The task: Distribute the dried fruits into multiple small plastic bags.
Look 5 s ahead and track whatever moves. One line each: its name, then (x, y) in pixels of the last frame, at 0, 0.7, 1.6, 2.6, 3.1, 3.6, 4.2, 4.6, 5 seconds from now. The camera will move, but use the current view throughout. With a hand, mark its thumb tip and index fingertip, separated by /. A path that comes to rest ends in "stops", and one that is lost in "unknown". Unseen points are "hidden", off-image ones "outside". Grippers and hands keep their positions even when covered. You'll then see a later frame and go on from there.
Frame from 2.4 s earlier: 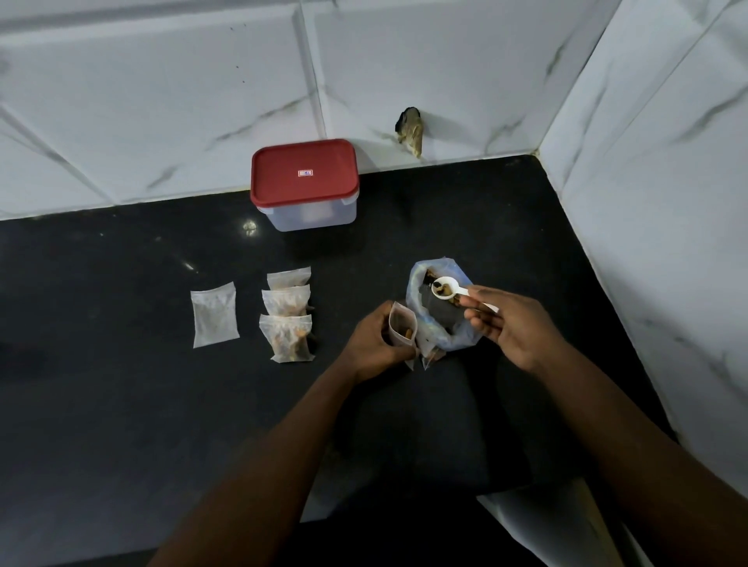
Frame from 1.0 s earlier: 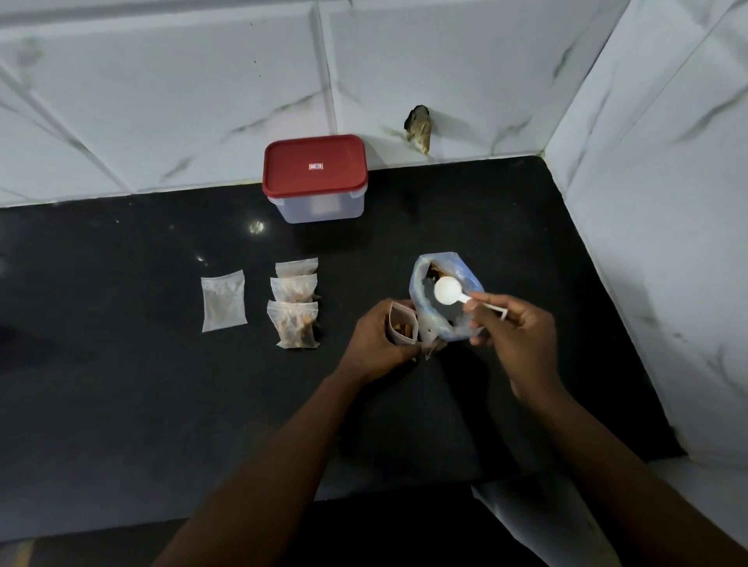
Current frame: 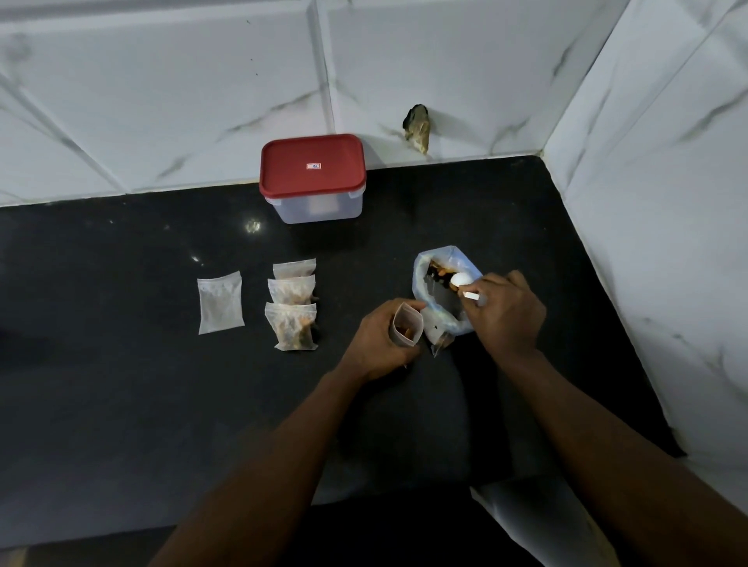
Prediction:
white plastic measuring spoon: (466, 290) (463, 284) (466, 297) (456, 308) (449, 308) (451, 313) (459, 301) (439, 301) (420, 314)
left hand: (416, 348)/(421, 305) (414, 346)/(422, 303) (418, 349)/(417, 311) (419, 354)/(422, 319) (412, 355)/(417, 320) (409, 355)/(419, 329) (410, 344)/(410, 319) stops
right hand: (469, 297)/(477, 293) (464, 292)/(468, 287) (468, 302)/(472, 296) (462, 306)/(458, 304) (451, 307)/(447, 305) (450, 313)/(447, 314) (464, 300)/(459, 299) (446, 299)/(439, 297) (420, 320)/(417, 313)

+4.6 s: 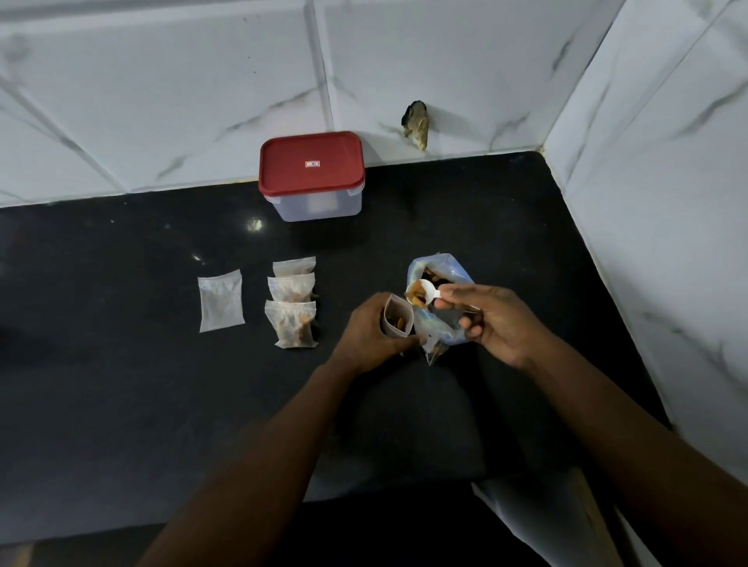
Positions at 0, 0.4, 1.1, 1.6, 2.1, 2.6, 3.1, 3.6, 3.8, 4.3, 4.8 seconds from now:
white plastic measuring spoon: (437, 297) (418, 310) (435, 301) (461, 291) (422, 313) (425, 320) (463, 301) (460, 314) stops
small clear zip bag: (397, 318) (398, 321) (397, 322) (397, 322) (399, 324) (398, 325) (395, 326) (403, 327) (407, 326) (383, 336) (318, 358)
left hand: (421, 337)/(409, 308) (421, 339)/(411, 311) (416, 346)/(410, 311) (414, 344)/(411, 310) (419, 342)/(412, 312) (417, 343)/(413, 313) (407, 346)/(410, 312) (407, 343)/(406, 314) (415, 337)/(410, 310) (393, 326)/(385, 320) (298, 345)/(309, 347)
right hand: (445, 295)/(438, 293) (418, 317)/(416, 309) (442, 306)/(436, 297) (467, 293)/(462, 288) (423, 322)/(417, 310) (428, 327)/(422, 316) (467, 302)/(463, 299) (456, 321)/(461, 311) (445, 326)/(445, 303) (405, 327)/(402, 317) (332, 338)/(330, 340)

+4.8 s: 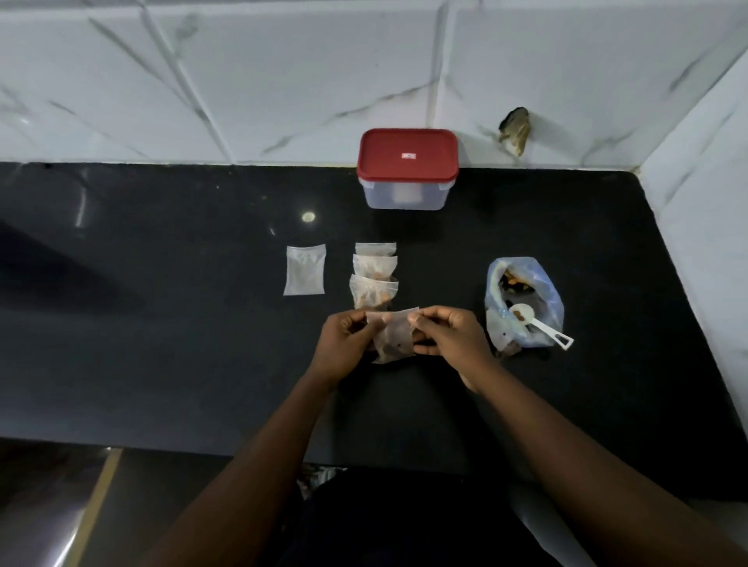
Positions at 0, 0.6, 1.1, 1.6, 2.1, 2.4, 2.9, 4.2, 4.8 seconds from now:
small clear zip bag: (394, 336) (373, 318) stops
small clear zip bag: (305, 270) (305, 270) (305, 270) (305, 270) (308, 267) (309, 264) (306, 252) (500, 272) (515, 280)
left hand: (380, 319)/(388, 323) (360, 305)/(357, 301) (354, 306)/(351, 303) (330, 289)/(331, 285) (308, 268)/(284, 259) (320, 268)/(282, 260) (323, 258)/(287, 236) (531, 287)/(513, 254) (547, 294)/(525, 273)
right hand: (413, 318)/(410, 320) (390, 302)/(390, 302) (388, 306)/(390, 308) (367, 282)/(366, 274) (321, 258)/(318, 250) (313, 257)/(310, 235) (304, 243)/(303, 245) (523, 249)/(514, 270) (530, 265)/(514, 273)

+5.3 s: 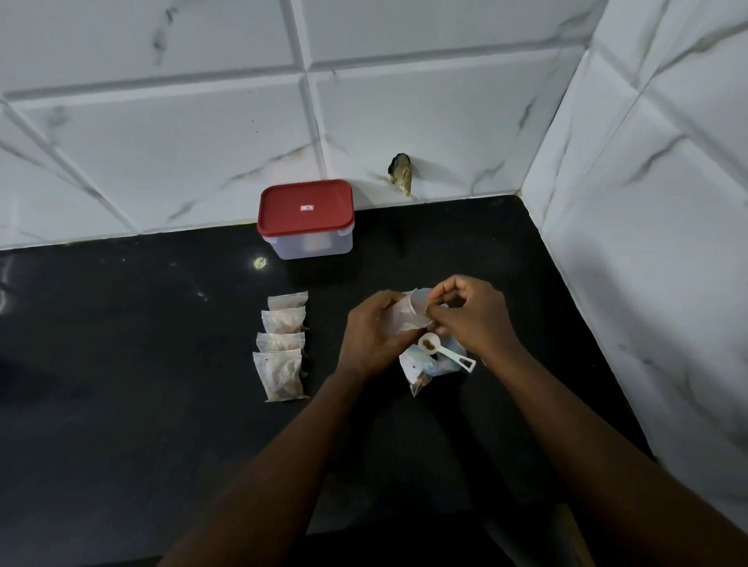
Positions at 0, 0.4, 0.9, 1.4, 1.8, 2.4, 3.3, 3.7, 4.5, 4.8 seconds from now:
white plastic measuring spoon: (445, 352) (441, 350) (437, 341) (438, 311) (427, 312) (430, 319) (430, 311) (430, 305) (428, 312) (426, 310)
small clear zip bag: (407, 312) (373, 308) (392, 322) (390, 324) (389, 321) (382, 318) stops
left hand: (431, 327)/(413, 306) (385, 314)/(382, 307) (403, 335)/(392, 308) (401, 335)/(398, 312) (398, 335)/(398, 314) stops
right hand: (430, 307)/(432, 298) (454, 357)/(464, 349) (450, 350)/(449, 343) (445, 325)/(446, 323) (434, 334)/(434, 333) (436, 326)/(435, 329) (441, 324)/(438, 321) (433, 318)/(434, 316) (435, 324)/(429, 316) (438, 323)/(430, 315)

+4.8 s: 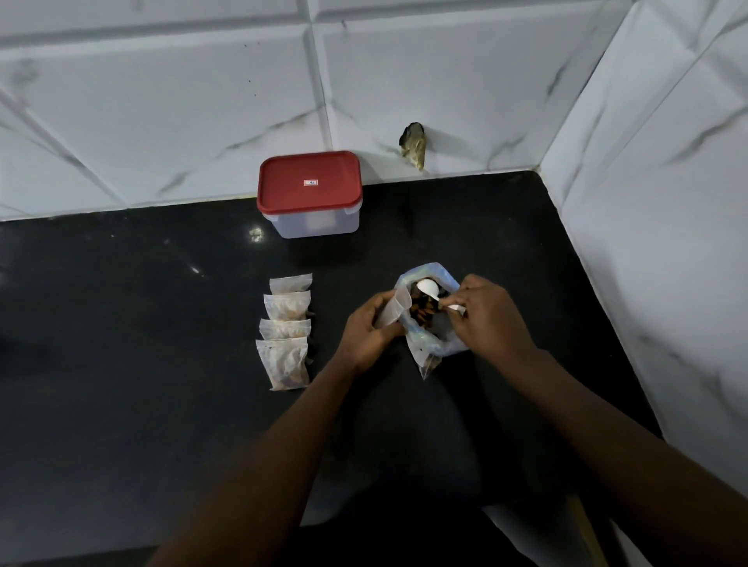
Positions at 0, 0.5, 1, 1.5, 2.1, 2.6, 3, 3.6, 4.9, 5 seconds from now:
white plastic measuring spoon: (438, 297) (439, 299) (439, 311) (429, 320) (433, 316) (444, 311) (441, 305) (411, 326) (433, 295) (427, 299)
small clear zip bag: (393, 309) (392, 308) (389, 319) (388, 331) (385, 336) (378, 327) (385, 325) (391, 327) (387, 332) (386, 332)
left hand: (406, 326)/(404, 298) (405, 326)/(405, 296) (400, 338)/(403, 301) (396, 343)/(401, 304) (401, 345)/(405, 304) (408, 339)/(397, 309) (416, 345)/(398, 312) (421, 343)/(401, 312) (412, 353)/(392, 324) (410, 352)/(392, 324)
right hand: (452, 311)/(443, 303) (455, 314)/(449, 309) (451, 319)/(441, 312) (442, 325)/(433, 319) (451, 317)/(443, 314) (463, 318)/(450, 312) (462, 313)/(449, 308) (426, 328)/(419, 318) (441, 302)/(433, 291) (434, 307)/(426, 299)

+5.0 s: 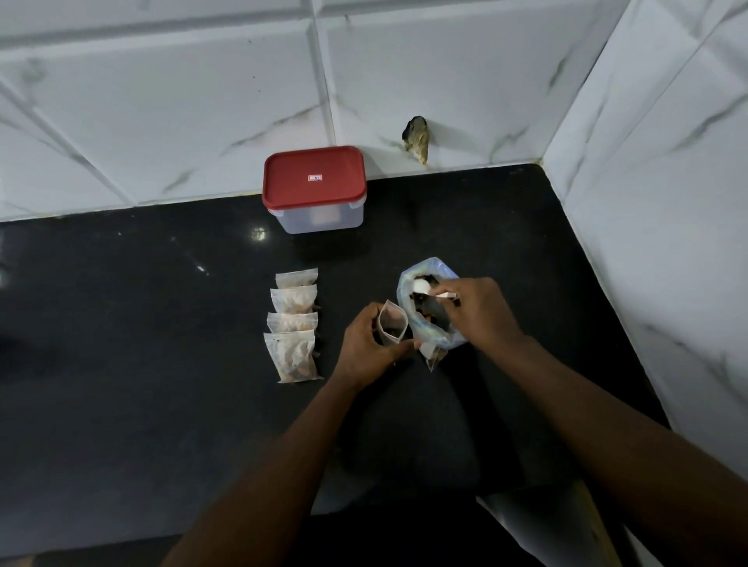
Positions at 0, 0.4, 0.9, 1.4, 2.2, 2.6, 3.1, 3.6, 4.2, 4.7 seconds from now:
white plastic measuring spoon: (432, 291) (453, 295) (445, 322) (437, 324) (451, 314) (444, 306) (413, 325) (437, 309) (432, 303) (435, 323)
left hand: (417, 343)/(399, 316) (414, 348)/(401, 321) (416, 339)/(406, 324) (406, 340)/(402, 329) (416, 347)/(401, 314) (422, 342)/(402, 307) (421, 345)/(403, 314) (421, 344)/(406, 313) (418, 342)/(404, 321) (406, 350)/(402, 331)
right hand: (440, 299)/(432, 291) (467, 300)/(458, 293) (458, 319)/(448, 316) (452, 324)/(443, 317) (466, 322)/(457, 312) (465, 313)/(457, 300) (430, 337)/(420, 323) (454, 326)/(457, 308) (443, 311)/(432, 300) (449, 322)/(439, 320)

